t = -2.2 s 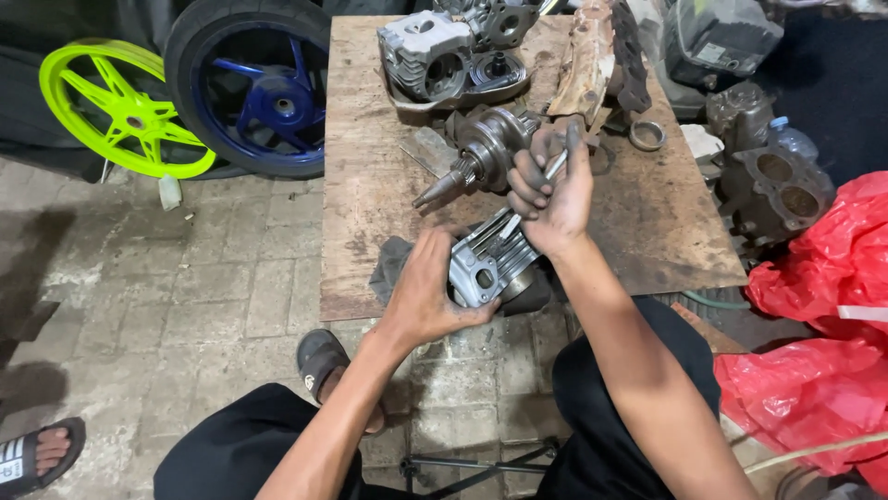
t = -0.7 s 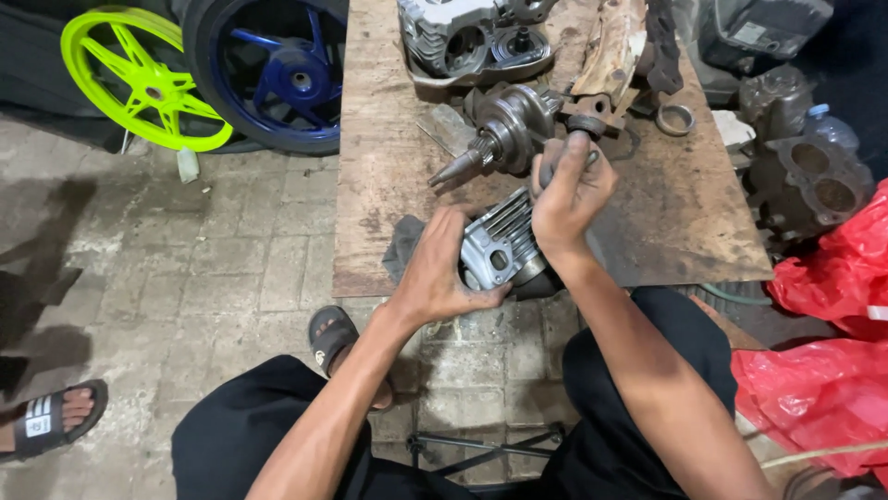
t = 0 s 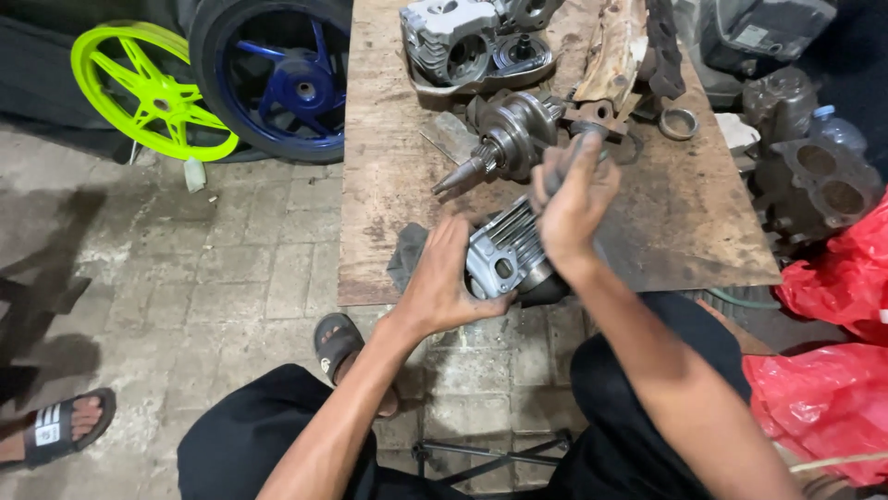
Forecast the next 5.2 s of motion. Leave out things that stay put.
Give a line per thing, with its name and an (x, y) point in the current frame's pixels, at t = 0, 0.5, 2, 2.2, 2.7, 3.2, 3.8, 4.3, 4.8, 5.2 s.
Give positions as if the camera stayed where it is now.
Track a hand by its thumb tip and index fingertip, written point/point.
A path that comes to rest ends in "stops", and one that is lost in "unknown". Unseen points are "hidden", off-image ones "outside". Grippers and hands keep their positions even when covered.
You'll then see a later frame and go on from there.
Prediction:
thin metal scraper tool: (572, 178) (594, 165) hidden hidden (572, 164) (581, 156) hidden hidden hidden hidden
right hand: (600, 138)/(569, 186) (636, 113)/(598, 165) (582, 118)/(554, 161) (578, 128)/(549, 168) (600, 107)/(560, 151) (629, 106)/(590, 144) (547, 143)/(528, 195) (584, 127)/(560, 172) (629, 131)/(592, 157) (655, 125)/(608, 158)

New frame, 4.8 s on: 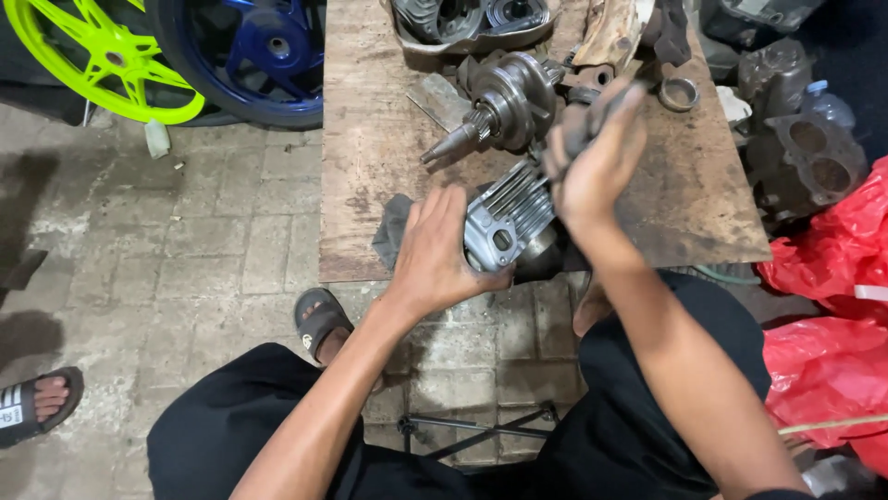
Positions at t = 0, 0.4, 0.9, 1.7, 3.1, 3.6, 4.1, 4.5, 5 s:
thin metal scraper tool: hidden hidden (587, 134) (598, 150) (588, 139) hidden hidden hidden (578, 124)
right hand: (635, 97)/(592, 127) (663, 91)/(609, 128) (652, 73)/(601, 121) (668, 96)/(613, 137) (642, 104)/(596, 141) (559, 124)/(533, 168) (596, 86)/(556, 128) (592, 80)/(559, 130) (615, 67)/(579, 116)

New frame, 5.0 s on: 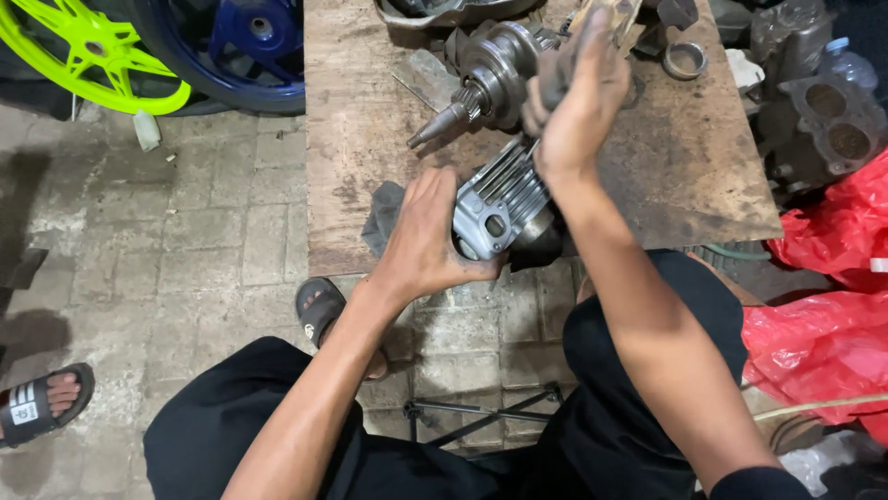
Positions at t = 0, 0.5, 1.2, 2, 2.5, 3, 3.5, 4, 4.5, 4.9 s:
thin metal scraper tool: (566, 100) (570, 103) (576, 107) (579, 97) hidden hidden hidden (581, 113) hidden hidden
left hand: (495, 265)/(474, 184) (505, 269)/(469, 189) (499, 263)/(474, 181) (507, 259)/(470, 190) (523, 262)/(470, 195) (511, 250)/(463, 202) (506, 251)/(467, 187) (511, 248)/(466, 188) (509, 250)/(469, 186) (523, 255)/(471, 199)
right hand: (603, 34)/(568, 92) (544, 75)/(505, 117) (624, 46)/(579, 90) (628, 20)/(594, 88) (609, 82)/(565, 143) (564, 125)/(532, 158) (606, 72)/(556, 111) (645, 38)/(599, 84) (609, 98)/(564, 137) (597, 111)/(562, 160)

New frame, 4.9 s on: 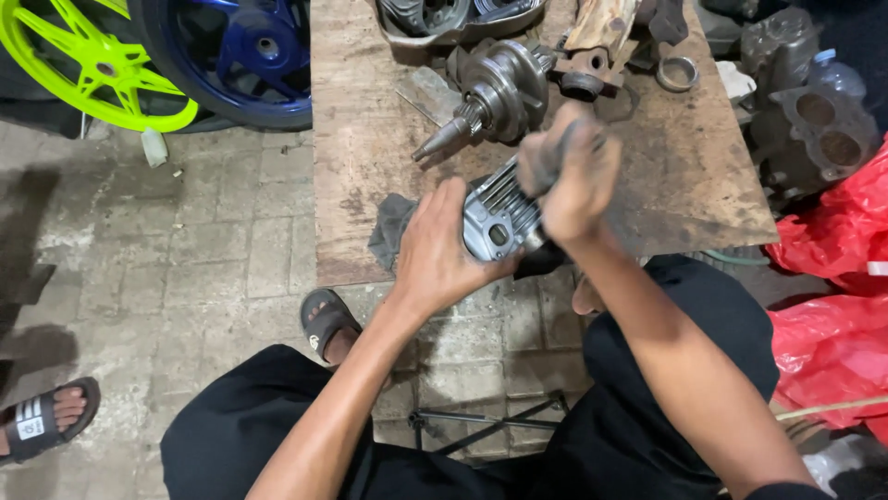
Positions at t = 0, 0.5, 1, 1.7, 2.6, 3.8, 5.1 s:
right hand: (594, 123)/(561, 169) (608, 114)/(562, 160) (634, 93)/(592, 134) (597, 119)/(556, 171) (549, 103)/(511, 144) (679, 77)/(633, 130) (562, 101)/(541, 156)

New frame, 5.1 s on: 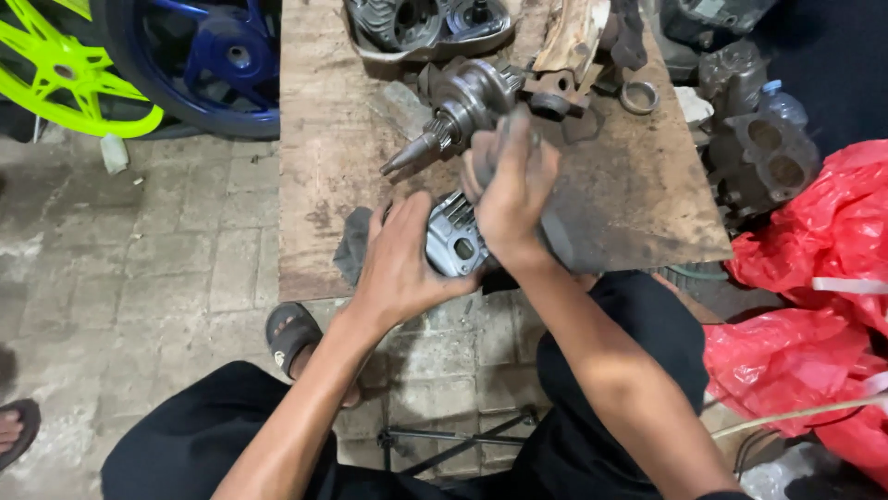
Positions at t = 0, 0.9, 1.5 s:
right hand: (517, 122)/(501, 174) (542, 106)/(517, 160) (559, 109)/(528, 157)

